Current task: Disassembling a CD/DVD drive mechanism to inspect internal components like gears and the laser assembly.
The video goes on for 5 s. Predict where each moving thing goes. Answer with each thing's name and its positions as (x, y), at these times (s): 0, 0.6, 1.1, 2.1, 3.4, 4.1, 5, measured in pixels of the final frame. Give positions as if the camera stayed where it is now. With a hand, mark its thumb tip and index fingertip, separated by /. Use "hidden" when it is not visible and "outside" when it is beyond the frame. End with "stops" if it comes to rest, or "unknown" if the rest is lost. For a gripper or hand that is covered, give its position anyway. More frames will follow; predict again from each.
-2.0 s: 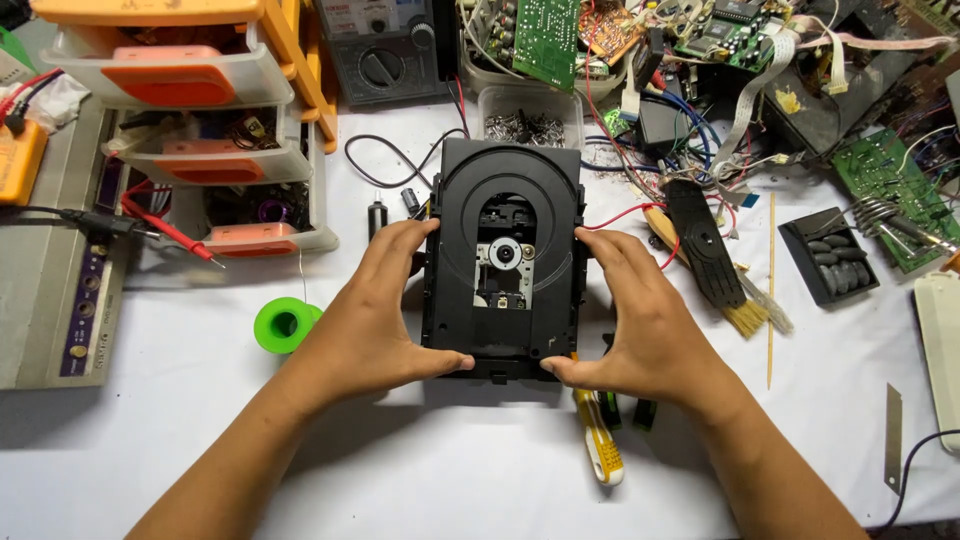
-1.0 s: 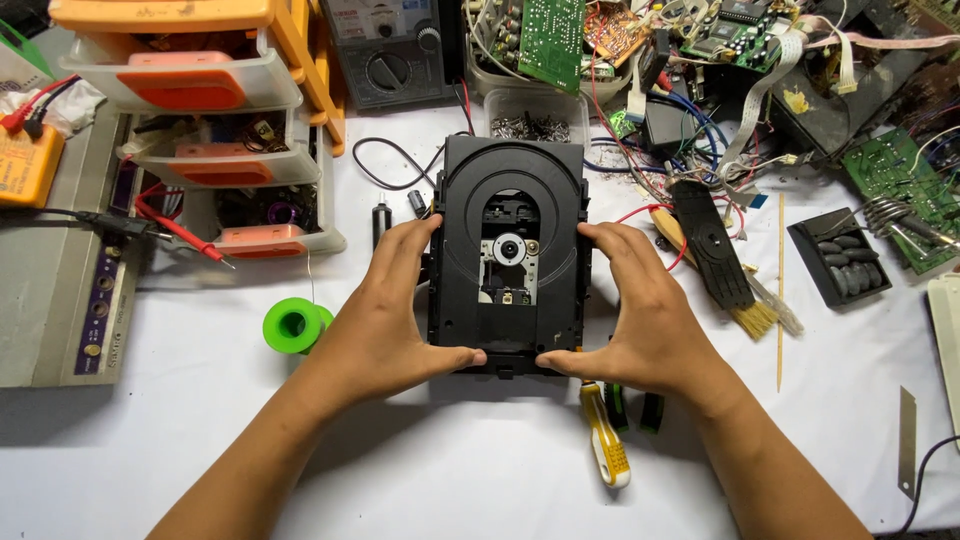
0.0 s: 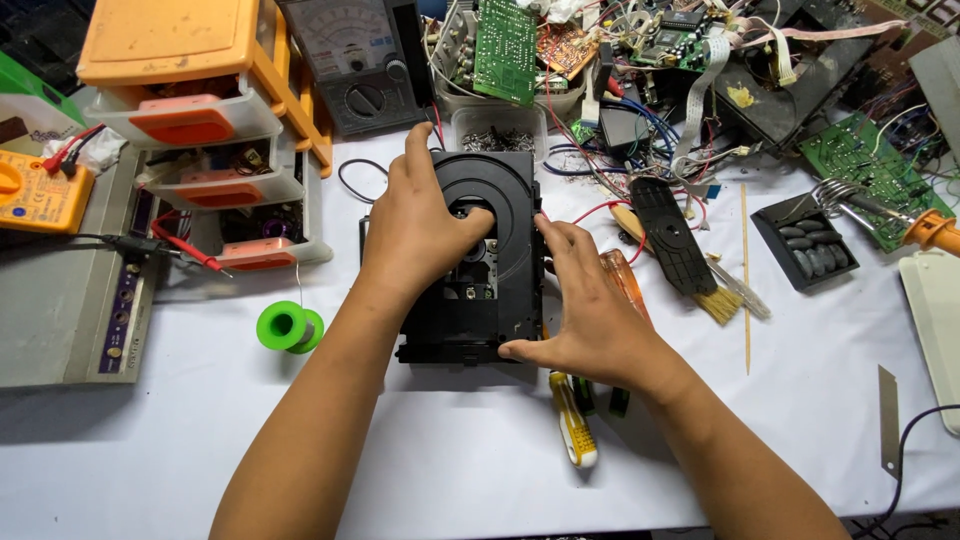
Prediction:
black CD/DVD drive mechanism: (471, 270) (467, 274) (468, 272) (470, 272) (465, 278) (463, 289) (459, 279)
left hand: (479, 212)/(424, 128) (450, 214)/(417, 136) (459, 227)/(422, 132) (460, 225)/(436, 170) (476, 220)/(452, 164) (485, 226)/(451, 180) (476, 229)/(461, 166)
right hand: (502, 351)/(536, 216) (500, 358)/(528, 220) (499, 353)/(532, 218) (501, 355)/(532, 220) (493, 361)/(526, 225) (496, 369)/(518, 242) (490, 354)/(512, 254)

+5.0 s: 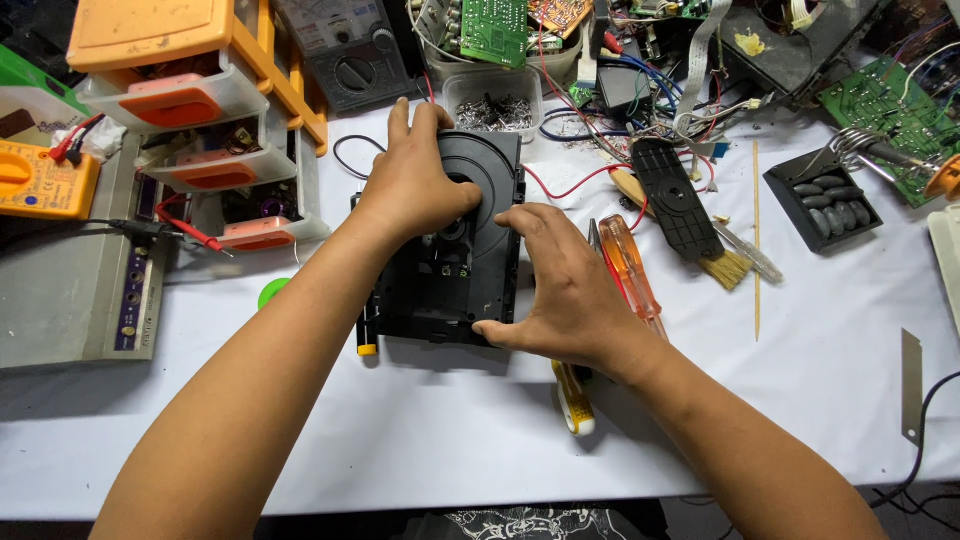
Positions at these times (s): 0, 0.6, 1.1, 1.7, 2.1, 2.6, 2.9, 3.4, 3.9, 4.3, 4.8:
black CD/DVD drive mechanism: (449, 249) (441, 240) (431, 237) (434, 235) (436, 236) (438, 238) (437, 237) (445, 241) stops
black plastic disc tray: (454, 224) (443, 217) (433, 212) (433, 213) (434, 214) (437, 216) (438, 216) (445, 220) (443, 219) (441, 219) (450, 221)
left hand: (466, 197)/(449, 133) (406, 172)/(387, 119) (412, 292)/(384, 201) (448, 346)/(394, 228) (448, 345)/(390, 228) (448, 344)/(393, 229) (424, 326)/(367, 208) (413, 191)/(392, 160) (417, 201)/(386, 163) (417, 202)/(391, 161) (416, 191)/(400, 156)
right hand: (482, 323)/(499, 220) (484, 328)/(498, 201) (459, 202)/(444, 177) (435, 193)/(428, 180) (437, 193)/(430, 181) (451, 198)/(433, 182) (450, 186)/(435, 109) (445, 186)/(452, 156) (443, 187)/(446, 147) (445, 160)/(425, 106) (544, 232)/(538, 225)

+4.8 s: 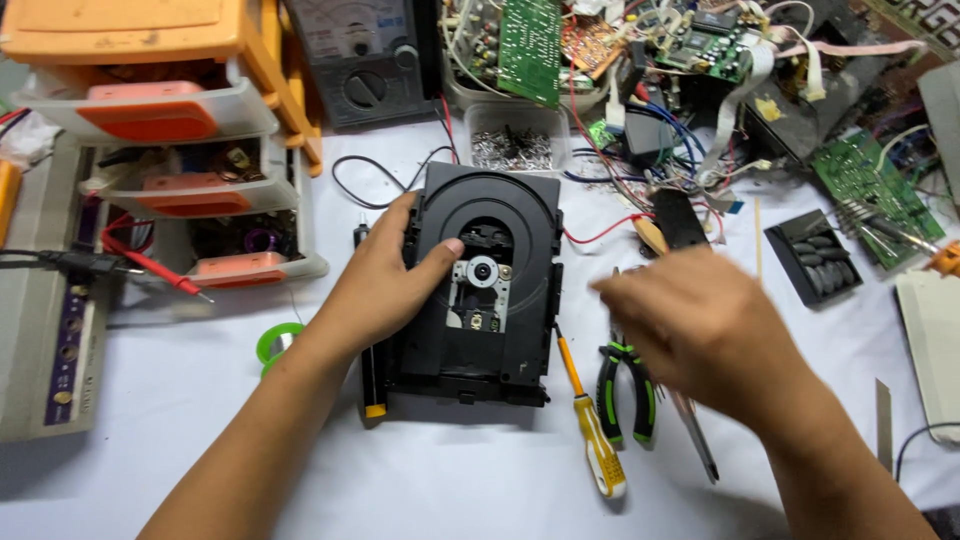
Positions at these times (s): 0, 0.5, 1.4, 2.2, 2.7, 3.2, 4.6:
yellow and white screwdriver: (594, 435) (595, 445) (600, 225) (571, 255) (567, 257) (583, 249) (562, 251)
left hand: (453, 240)/(422, 192) (465, 259)/(424, 194) (459, 253)/(418, 188) stops
right hand: (608, 303)/(604, 296) (593, 423)/(588, 430) (545, 238)/(538, 216) (523, 257)/(534, 240) (507, 255)/(537, 227) (518, 243)/(555, 233) (507, 250)/(520, 227)

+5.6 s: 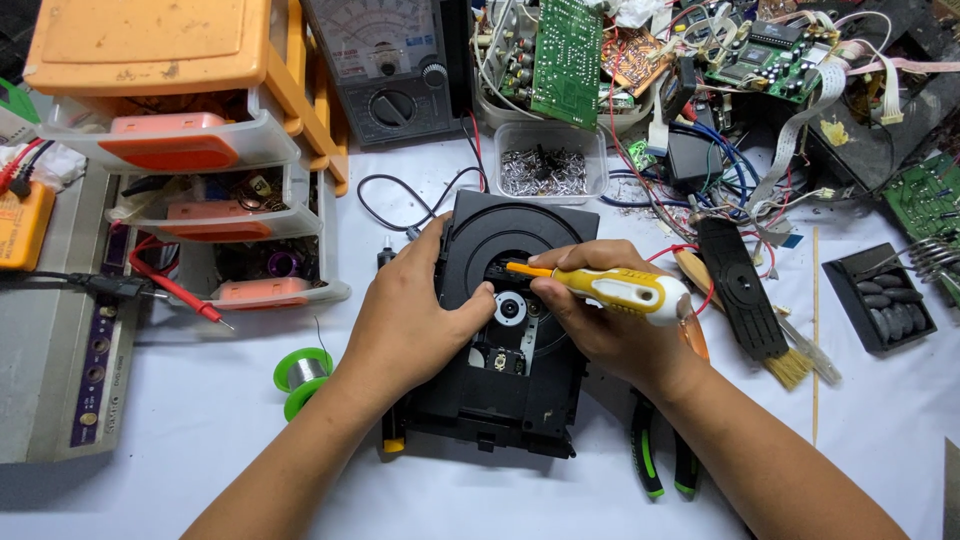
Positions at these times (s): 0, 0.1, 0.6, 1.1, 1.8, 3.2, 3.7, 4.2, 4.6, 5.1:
yellow and white screwdriver: (607, 288) (607, 287) (625, 282) (656, 282) (586, 276) (612, 278) (536, 245) (480, 228) (670, 138) (625, 306)
left hand: (487, 288)/(446, 214) (485, 287)/(447, 213) (487, 287)/(446, 214) (487, 288)/(449, 213) (485, 289)/(445, 215) (480, 289)/(445, 221) (481, 289)/(437, 217) (474, 286)/(456, 233) (483, 287)/(437, 208) (484, 281)/(439, 214)
right hand: (546, 284)/(565, 262) (542, 286)/(564, 262) (557, 278)/(581, 261) (583, 268)/(611, 261) (522, 279)/(538, 261) (529, 284)/(550, 265) (488, 276)/(511, 257) (467, 266)/(496, 247) (579, 203)/(594, 198) (609, 342)/(628, 274)

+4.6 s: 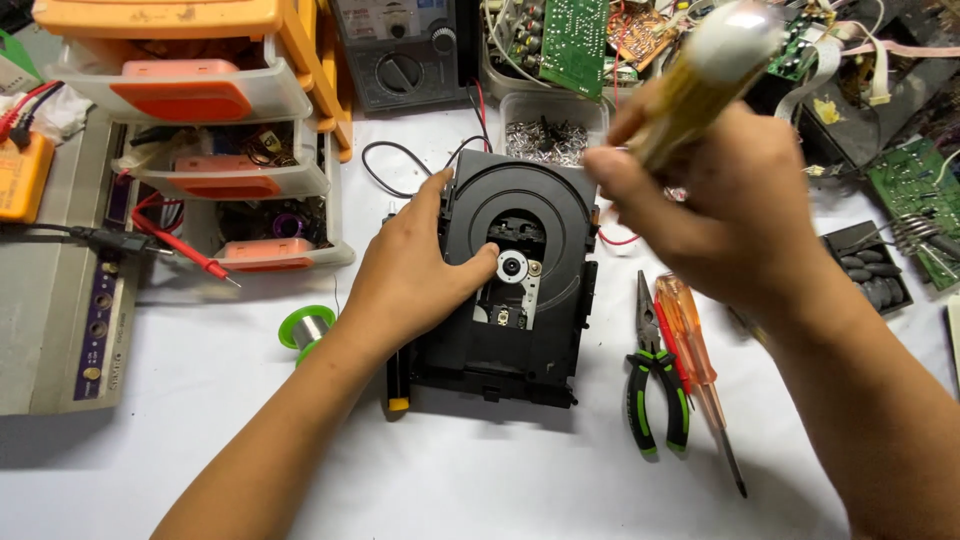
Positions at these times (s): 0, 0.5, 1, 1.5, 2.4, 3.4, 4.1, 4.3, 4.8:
black CD/DVD drive mechanism: (506, 291) (509, 290) (509, 294) (509, 292) (517, 314) (542, 322) (543, 339) (537, 337) (548, 351)
black plastic disc tray: (510, 266) (516, 266) (518, 275) (518, 265) (536, 198) (588, 137) (576, 134) (556, 141) (574, 122)
yellow and white screwdriver: (690, 90) (628, 273) (630, 283) stops
left hand: (493, 248)/(448, 172) (496, 240)/(451, 176) (463, 379)/(431, 228) (469, 380)/(439, 235) (479, 308)/(448, 252) (520, 280)/(471, 271) (508, 287)/(441, 235) (501, 291)/(464, 226) (507, 277)/(492, 274)
right hand: (599, 154)/(613, 150) (611, 306)/(630, 242) (550, 409)/(599, 256) (551, 387)/(595, 252) (584, 318)/(611, 260) (626, 288)/(646, 279) (622, 283)/(639, 300) (614, 291)/(643, 286) (635, 274)/(623, 256)

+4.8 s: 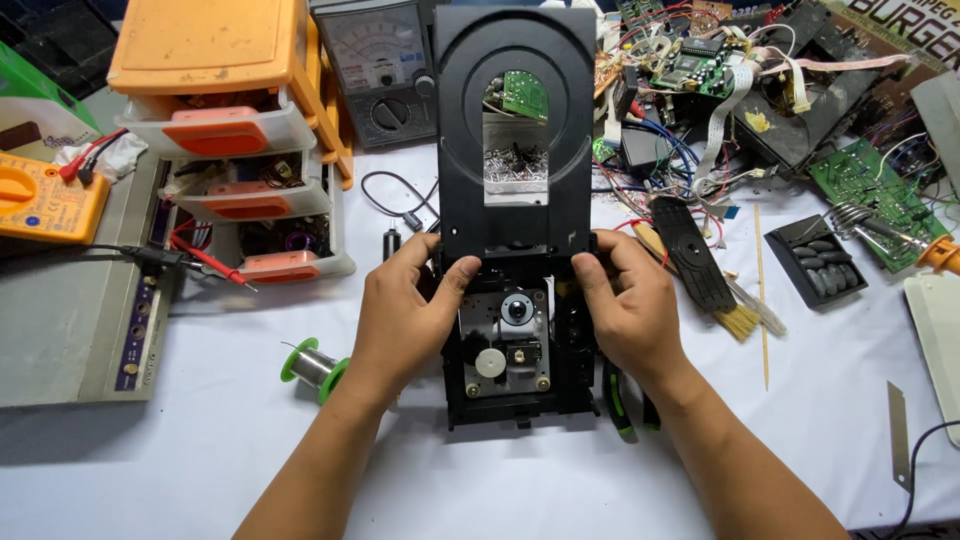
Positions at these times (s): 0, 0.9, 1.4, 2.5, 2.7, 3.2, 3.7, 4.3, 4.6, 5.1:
black plastic disc tray: (516, 135) (501, 148) (586, 60) (470, 240) (462, 213) (439, 206) (458, 212) (478, 211) (480, 213) (537, 139)
left hand: (471, 262)/(461, 263) (454, 257)/(466, 250) (442, 263)/(441, 233) (374, 246)/(420, 204) (383, 243)/(395, 190) (374, 238)/(389, 197) (389, 247)/(404, 206) (407, 263)/(420, 218) (414, 267)/(426, 222) (372, 257)/(359, 197)
right hand: (582, 257)/(572, 244) (567, 204)/(555, 184) (647, 148)/(655, 106) (612, 215)/(658, 137) (627, 240)/(663, 166) (629, 249)/(642, 200) (615, 254)/(630, 206) (617, 262)/(602, 224) (582, 277)/(561, 243) (627, 219)/(621, 191)

